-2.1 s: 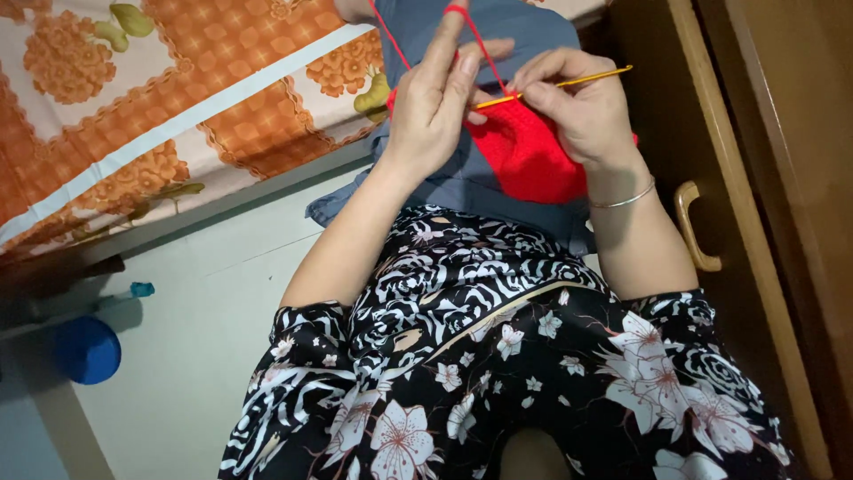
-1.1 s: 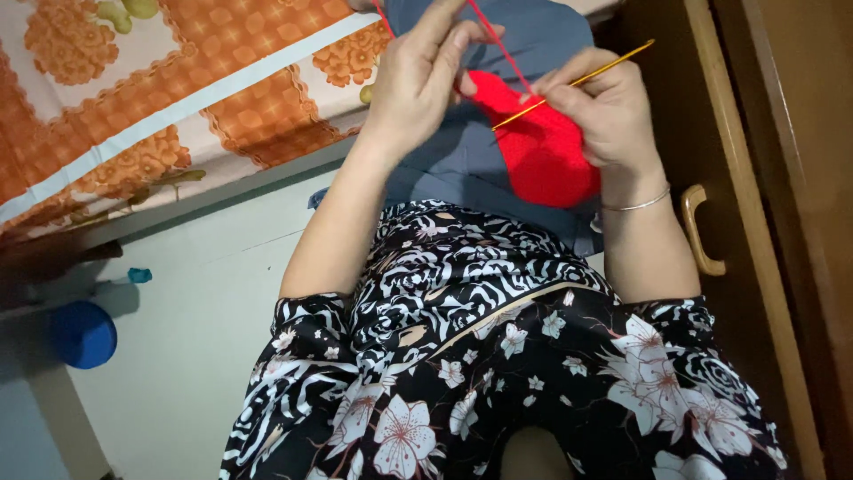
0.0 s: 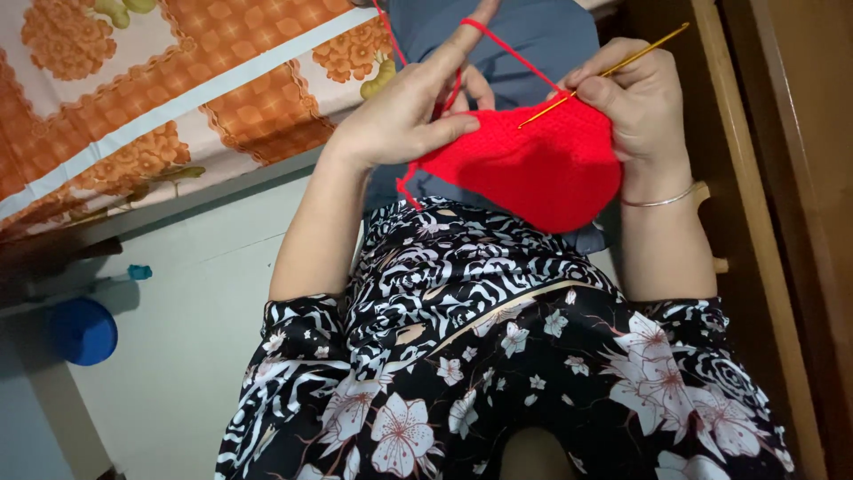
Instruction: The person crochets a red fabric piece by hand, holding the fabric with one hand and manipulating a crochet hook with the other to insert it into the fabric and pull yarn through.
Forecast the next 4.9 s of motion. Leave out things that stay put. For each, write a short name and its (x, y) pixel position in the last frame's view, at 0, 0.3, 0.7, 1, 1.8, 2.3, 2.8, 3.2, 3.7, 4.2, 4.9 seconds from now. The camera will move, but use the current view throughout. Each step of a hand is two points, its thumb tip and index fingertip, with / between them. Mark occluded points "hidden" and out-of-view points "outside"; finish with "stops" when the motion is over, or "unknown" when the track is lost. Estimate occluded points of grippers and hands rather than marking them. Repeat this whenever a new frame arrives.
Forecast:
red crocheted fabric piece: (533, 163) (550, 141) (546, 128) (543, 127) (540, 126) (531, 123) (538, 121) (538, 123) (535, 119) (534, 118) (542, 121)
gold crochet hook: (604, 75) (619, 48) (599, 35) (593, 41) (601, 40) stops
left hand: (465, 126)/(487, 9) (466, 106)/(494, 8) (493, 94)/(484, 5) (483, 82)/(489, 1) (481, 90)/outside (463, 85)/(470, 6) (487, 81)/outside (486, 93)/(478, 6) (477, 58)/outside (446, 37)/outside (501, 58)/(487, 0)
right hand: (578, 87)/(580, 78) (591, 70)/(583, 56) (577, 49)/(577, 39) (577, 52)/(576, 41) (580, 48)/(583, 40) stops

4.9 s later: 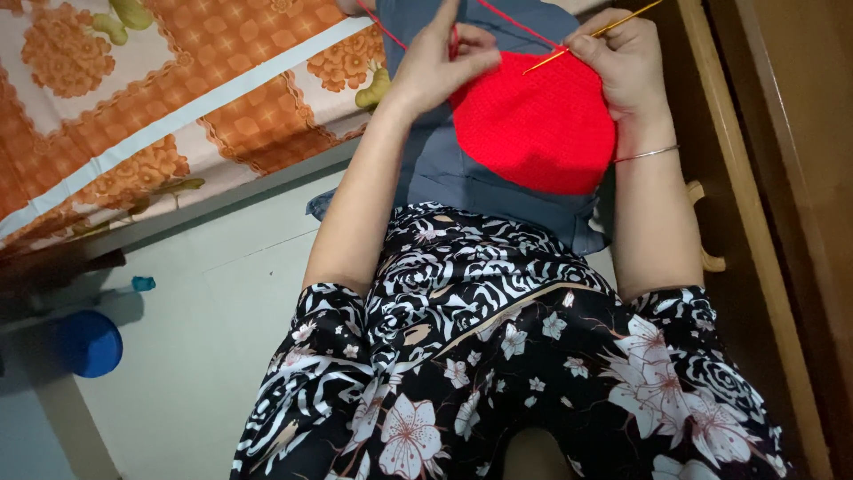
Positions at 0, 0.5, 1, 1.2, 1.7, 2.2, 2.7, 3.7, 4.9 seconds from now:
red crocheted fabric piece: (536, 120) (543, 124) (533, 120) (531, 122) (533, 122) (537, 94) (521, 115) (512, 148) (523, 162)
gold crochet hook: (594, 35) (594, 37) (590, 37) (589, 38) (596, 34) (621, 42) (584, 71) (589, 90) (606, 109)
left hand: (494, 58)/(478, 1) (509, 99)/(480, 12) (474, 74)/outside (470, 77)/outside (470, 79)/outside (475, 40)/outside (539, 104)/outside (393, 37)/(437, 19) (515, 120)/(459, 7)
right hand: (571, 42)/(573, 35) (573, 47)/(575, 41) (565, 44)/(567, 37) (568, 50)/(569, 41) (577, 43)/(575, 40) (589, 38)/(591, 27) (557, 63)/(554, 35) (560, 83)/(550, 69) (579, 101)/(576, 91)

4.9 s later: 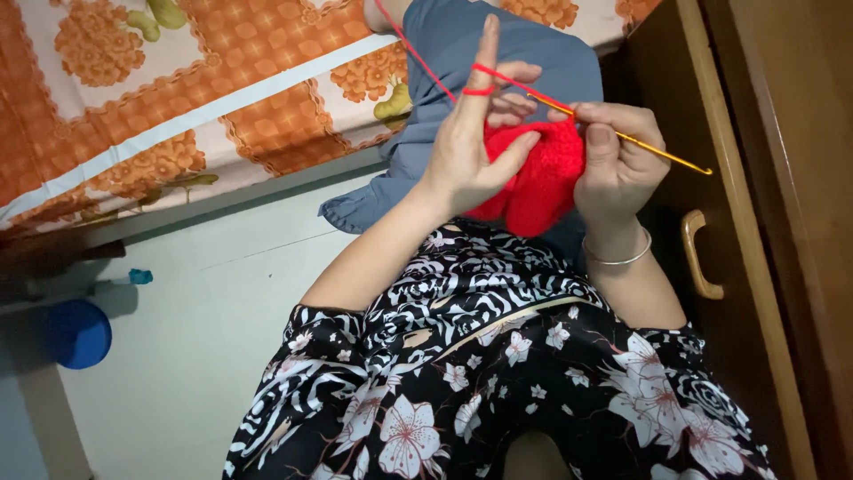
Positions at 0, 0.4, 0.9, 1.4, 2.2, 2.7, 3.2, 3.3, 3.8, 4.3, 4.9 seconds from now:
red crocheted fabric piece: (536, 176) (532, 172) (546, 170) (541, 185) (533, 204) (527, 187) (505, 194) (505, 194) (501, 202) (516, 185) (517, 195)
gold crochet hook: (617, 132) (629, 125) (635, 115) (609, 127) (594, 149) (607, 136) (585, 144) (592, 144) (585, 161) (591, 132) (575, 114)
left hand: (530, 137)/(489, 28) (473, 119)/(492, 109) (349, 62)/(329, 26) (454, 99)/(503, 41) (468, 136)/(464, 185) (537, 165)/(515, 75) (525, 159)/(513, 65) (523, 158)/(512, 64) (521, 154)/(498, 49) (532, 150)/(558, 130) (531, 131)/(501, 60)
right hand: (593, 122)/(589, 114) (600, 111)/(593, 104) (599, 110)/(590, 103) (577, 126)/(569, 125) (564, 145)/(553, 149) (579, 127)/(572, 121) (551, 136)/(572, 124) (556, 134)/(575, 125) (557, 146)/(559, 147) (573, 120)/(569, 103) (583, 116)/(573, 83)

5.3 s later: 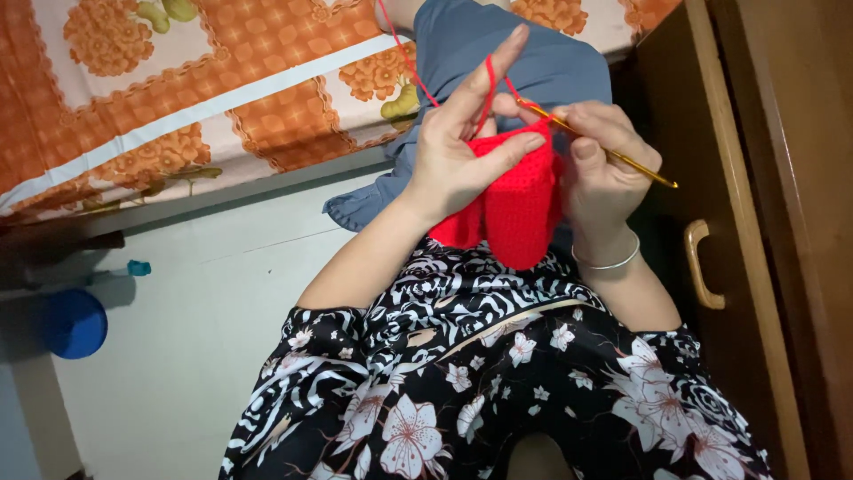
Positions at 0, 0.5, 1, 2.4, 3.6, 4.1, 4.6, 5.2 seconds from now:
red crocheted fabric piece: (509, 197) (512, 206) (511, 216) (503, 217) (514, 212) (493, 221) (494, 221) (498, 208)
gold crochet hook: (596, 143) (604, 157) (638, 166) (622, 159) (642, 130) (643, 133) (644, 137) (619, 186)
left hand: (536, 144)/(521, 50) (533, 151)/(520, 58) (527, 156)/(525, 67) (530, 164)/(536, 78) (514, 175)/(522, 95) (509, 174)/(551, 95) (512, 172)/(532, 91) (514, 159)/(546, 86)
right hand: (573, 142)/(570, 118) (567, 153)/(568, 140) (601, 157)/(596, 154) (556, 144)/(564, 151) (595, 136)/(599, 126) (600, 138)/(598, 132) (598, 141)/(599, 138) (553, 160)/(558, 167)

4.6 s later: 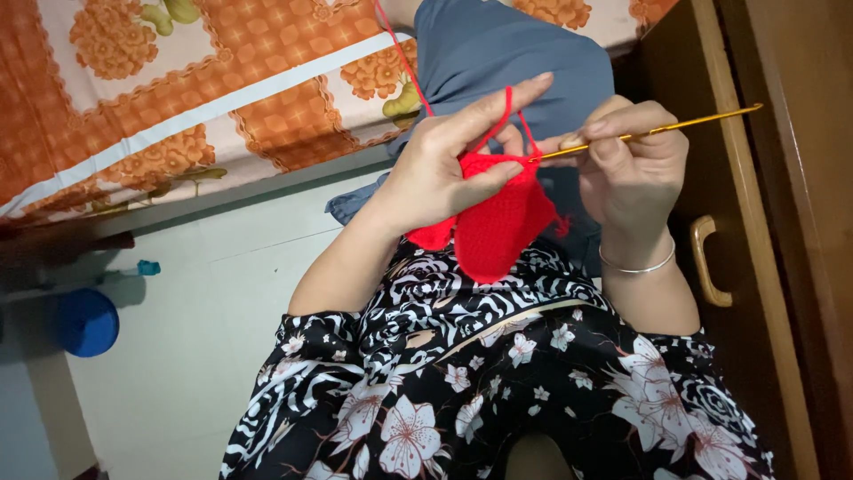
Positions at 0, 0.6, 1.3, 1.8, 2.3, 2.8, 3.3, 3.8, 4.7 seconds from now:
red crocheted fabric piece: (493, 220) (498, 206) (508, 219) (506, 210) (522, 196) (520, 196) (515, 213) (499, 221) (510, 202)
gold crochet hook: (645, 132) (620, 182) (606, 208) (653, 159) (640, 151) (601, 113) (657, 147) (649, 113) (600, 140)
left hand: (512, 170)/(528, 88) (514, 157)/(543, 83) (535, 161)/(545, 69) (520, 158)/(540, 89) (536, 143)/(557, 89) (542, 140)/(537, 76) (531, 151)/(538, 75) (521, 161)/(548, 108) (545, 172)/(566, 91)
right hand: (599, 137)/(599, 134) (553, 157)/(558, 164) (556, 195)/(575, 172) (609, 150)/(613, 150) (593, 134)/(598, 119) (602, 115)/(600, 87) (613, 150)/(602, 115) (633, 118)/(615, 98) (549, 141)/(545, 130)

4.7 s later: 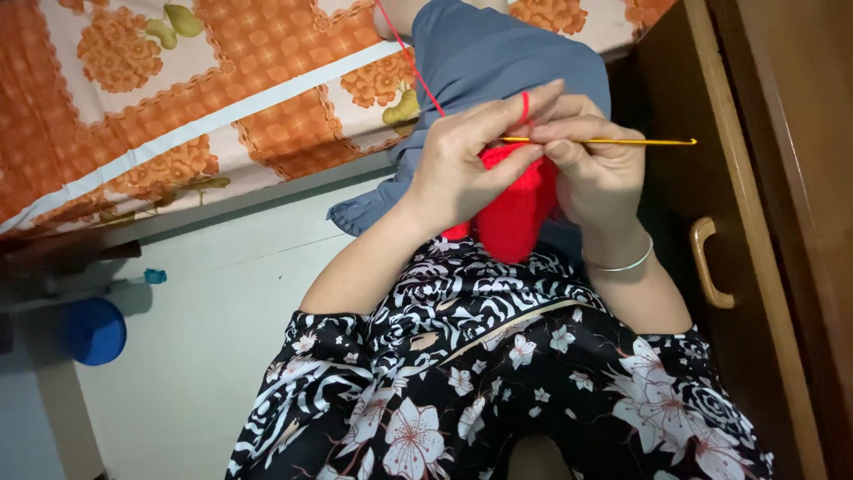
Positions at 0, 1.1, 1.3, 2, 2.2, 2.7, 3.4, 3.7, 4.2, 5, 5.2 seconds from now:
red crocheted fabric piece: (509, 203) (507, 207) (504, 207) (508, 189) (509, 187) (510, 202) (522, 221) (513, 211) (513, 196) (535, 182) (527, 194)
gold crochet hook: (598, 140) (637, 111) (642, 110) (657, 136) (657, 134) (658, 126) (588, 192) (640, 197) (637, 127) (623, 131) (594, 108)
left hand: (544, 172)/(563, 92) (517, 159)/(534, 94) (517, 161)/(546, 93) (519, 149)/(559, 100) (518, 143)/(558, 97) (517, 154)/(555, 96) (541, 155)/(531, 73) (528, 149)/(532, 70) (526, 141)/(541, 86) (538, 127)/(552, 101) (536, 131)/(532, 78)
right hand: (547, 141)/(543, 131) (586, 125)/(578, 126) (590, 131)/(582, 129) (573, 141)/(574, 138) (574, 144)/(579, 133) (588, 139)/(587, 132) (555, 142)/(559, 145) (583, 170)/(581, 172) (616, 130)/(598, 124) (585, 111)/(581, 90) (598, 110)/(580, 84)

